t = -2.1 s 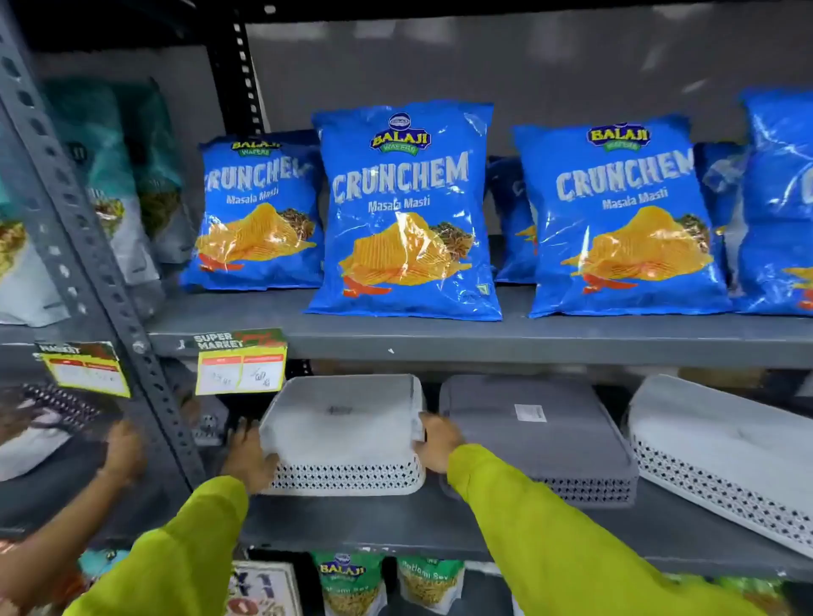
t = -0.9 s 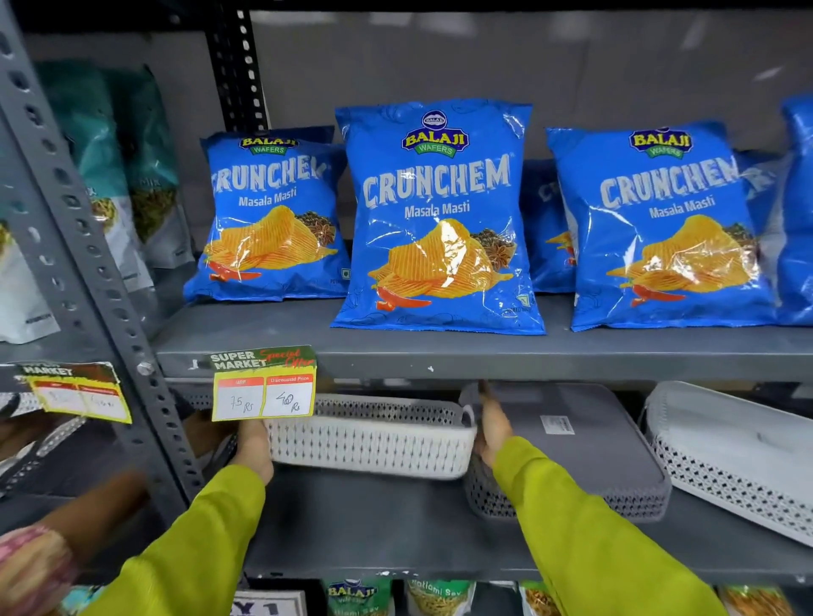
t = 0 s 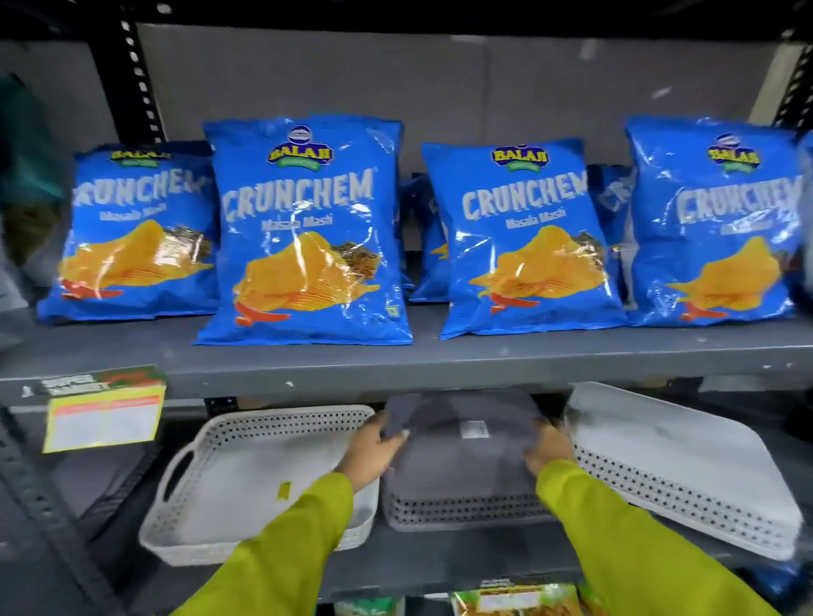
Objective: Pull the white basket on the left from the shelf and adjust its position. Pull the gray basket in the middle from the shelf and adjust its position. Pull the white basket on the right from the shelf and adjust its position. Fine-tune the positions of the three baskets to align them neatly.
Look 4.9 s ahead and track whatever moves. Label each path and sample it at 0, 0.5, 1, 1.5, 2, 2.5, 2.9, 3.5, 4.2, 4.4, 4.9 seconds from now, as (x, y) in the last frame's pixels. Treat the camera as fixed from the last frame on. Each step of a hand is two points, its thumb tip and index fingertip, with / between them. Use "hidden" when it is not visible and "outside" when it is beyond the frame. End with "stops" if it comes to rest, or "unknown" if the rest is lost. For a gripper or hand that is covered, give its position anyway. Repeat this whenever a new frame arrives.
gray perforated plastic basket: (466, 457) (486, 458) (497, 415) (491, 460) (508, 467) (520, 468) (520, 468) (520, 468) (520, 468) (518, 464) (509, 462)
white perforated plastic basket: (680, 465) (680, 465) (680, 465) (680, 465) (658, 456) (648, 464) (658, 454) (688, 457) (714, 468) (699, 462) (681, 449)
left hand: (413, 437)/(403, 413) (432, 400)/(399, 422) (374, 387)/(380, 385) (415, 454)/(412, 458) (536, 424)/(520, 412) (635, 424)/(602, 429) (619, 397)/(595, 397) (632, 429)/(614, 431) (404, 502)/(357, 488) (396, 510)/(379, 494) (399, 500)/(384, 475)
right hand: (525, 453)/(536, 431) (546, 470)/(557, 457) (592, 370)/(566, 373) (552, 446)/(567, 433) (712, 462)/(732, 457) (772, 490)/(810, 502) (770, 494)/(771, 475) (785, 458)/(780, 468) (575, 480)/(586, 475) (581, 495)/(584, 472) (576, 481)/(585, 461)

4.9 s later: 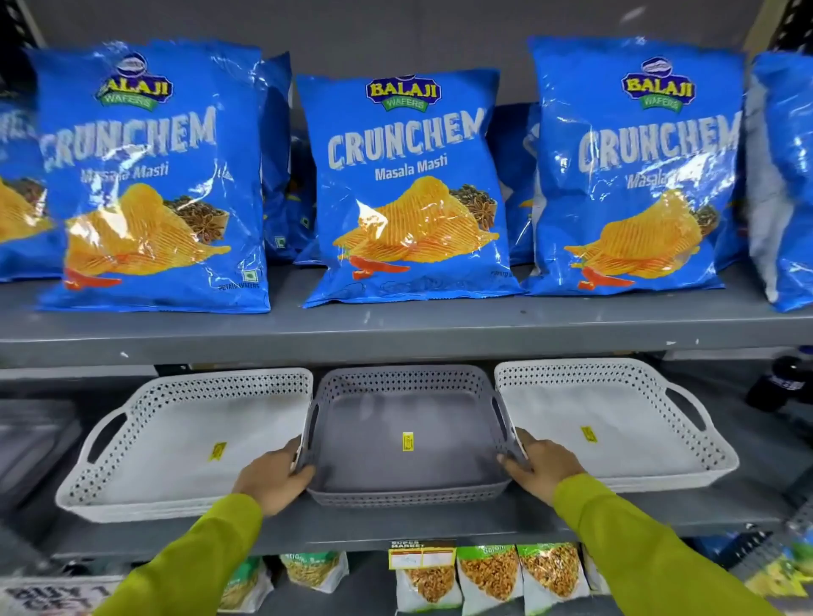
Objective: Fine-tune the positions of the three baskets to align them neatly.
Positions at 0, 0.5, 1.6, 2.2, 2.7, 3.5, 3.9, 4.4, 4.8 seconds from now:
white perforated plastic basket: (201, 442) (214, 431) (211, 442) (208, 448) (204, 450) (197, 454) stops
gray perforated plastic basket: (406, 434) (403, 416) (404, 455) (397, 461) stops
white perforated plastic basket: (606, 423) (592, 411) (616, 446) stops
left hand: (313, 465)/(307, 440) (318, 440)/(316, 420) (306, 480)/(303, 453) (301, 485)/(298, 457) (301, 485)/(298, 457) (299, 487)/(295, 464) (298, 487)/(293, 466) (296, 488)/(291, 464) (301, 483)/(289, 468)
right hand: (491, 452)/(513, 431) (500, 436)/(511, 424) (516, 474)/(524, 460) (514, 475)/(524, 462) stops

